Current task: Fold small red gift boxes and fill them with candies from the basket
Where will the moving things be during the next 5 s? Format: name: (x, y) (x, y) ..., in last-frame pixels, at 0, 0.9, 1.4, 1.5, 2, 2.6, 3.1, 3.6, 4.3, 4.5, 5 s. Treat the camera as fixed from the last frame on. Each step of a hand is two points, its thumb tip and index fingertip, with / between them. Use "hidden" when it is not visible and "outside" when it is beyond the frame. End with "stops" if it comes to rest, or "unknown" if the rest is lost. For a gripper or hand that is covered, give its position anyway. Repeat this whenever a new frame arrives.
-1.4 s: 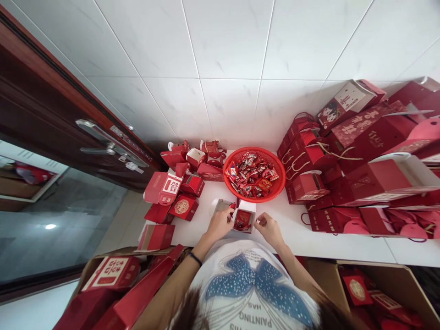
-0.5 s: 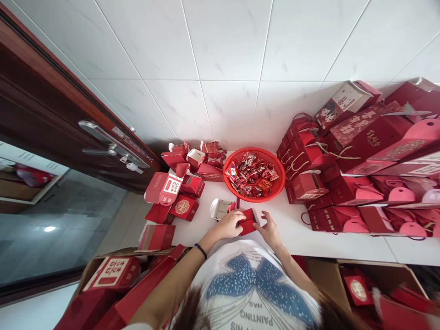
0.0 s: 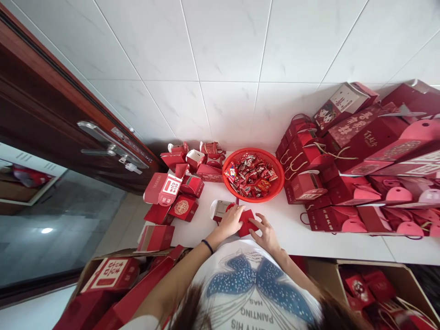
small red gift box with gold emblem: (246, 223) (268, 223) (339, 253) (343, 248) (346, 249) stops
small red gift box with cord handles: (221, 211) (221, 211) (227, 213) (227, 212) (223, 211) (229, 214) (239, 216) (245, 218) (247, 215) stops
left hand: (238, 221)/(247, 210) (240, 211)/(244, 207) (224, 205)/(228, 204) (222, 204)/(226, 203) (209, 205)/(210, 203) (221, 224)/(227, 204) (230, 225)/(235, 202) (233, 223)/(243, 203) (236, 215)/(239, 202) (232, 213)/(236, 204) (236, 203)/(237, 197)
right hand: (252, 228)/(248, 219) (266, 228)/(274, 214) (331, 251)/(353, 252) (337, 247)/(357, 247) (328, 246)/(336, 245) (230, 220)/(229, 209) (247, 230)/(245, 209) unknown

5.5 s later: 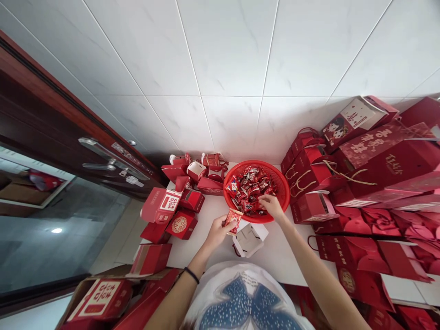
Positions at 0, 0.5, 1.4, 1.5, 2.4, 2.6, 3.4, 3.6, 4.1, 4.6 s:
left hand: (239, 222)/(237, 223) (234, 221)/(233, 220) (229, 222)/(233, 220) (230, 222)/(233, 220) (228, 223)/(231, 221) stops
right hand: (256, 201)/(254, 201) (263, 201)/(260, 197) (250, 214)/(251, 205) (249, 214)/(251, 207) (255, 207)/(255, 206) (256, 204)/(251, 199) (252, 214)/(251, 206) (254, 213)/(253, 208) (268, 193)/(266, 193) (266, 194)/(265, 194)

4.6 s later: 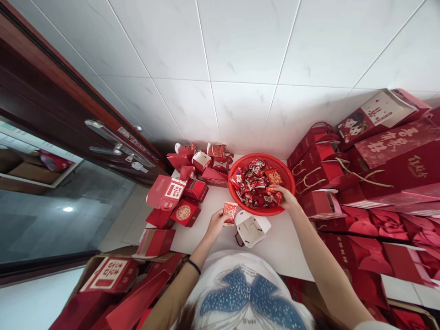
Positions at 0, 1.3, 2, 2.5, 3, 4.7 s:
red-orange snack packet with pale edges: (229, 214) (232, 214) (232, 219) (232, 221) (233, 220) (246, 231)
small bunch of red wrapped candies: (273, 191) (259, 222) (250, 238) hidden hidden hidden
left hand: (231, 215)/(232, 214) (234, 217)/(238, 213) (234, 222)/(237, 218) (234, 223)/(235, 222) (236, 223)/(237, 221) (237, 236)/(241, 220)
right hand: (271, 188)/(270, 188) (257, 219)/(254, 215) (256, 225)/(252, 222) unknown

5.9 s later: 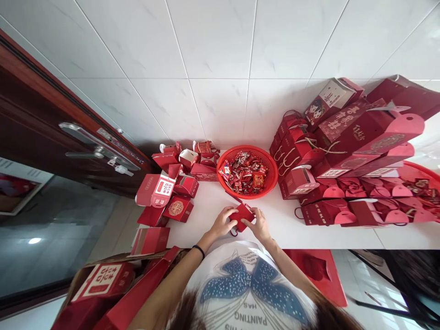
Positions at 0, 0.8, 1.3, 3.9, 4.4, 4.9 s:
small red gift box with cord handles: (243, 216) (241, 218) (240, 216) hidden (390, 238) (390, 238)
left hand: (235, 221)/(238, 212) (236, 224)/(241, 212) (237, 223)/(239, 210) (241, 209)/(239, 207) (160, 195)/(146, 192) (164, 195)/(160, 197)
right hand: (242, 219)/(247, 211) (251, 216)/(245, 208) (255, 212)/(255, 216) unknown

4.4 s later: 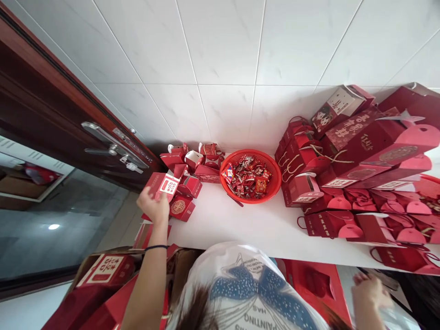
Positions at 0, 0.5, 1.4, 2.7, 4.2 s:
pink-red gift box with white label: (162, 186) (158, 185) (240, 227) (242, 222) (241, 218)
left hand: (164, 193)/(152, 189) (167, 194)/(163, 195) (236, 230)/(239, 217) (232, 214)/(234, 201) (248, 199)/(250, 196)

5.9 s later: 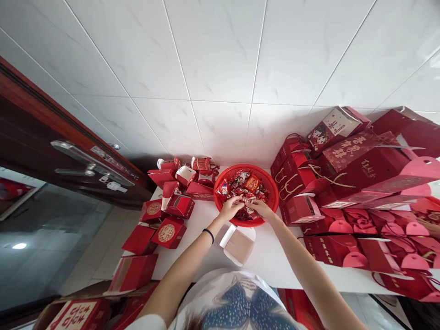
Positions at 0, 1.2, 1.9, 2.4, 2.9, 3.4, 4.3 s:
handful of red and white wrapped candies: (243, 202) hidden (237, 200) (236, 201) (235, 202) (236, 198) (237, 211)
orange-red candy packet: hidden hidden hidden hidden hidden (252, 200) (241, 212)

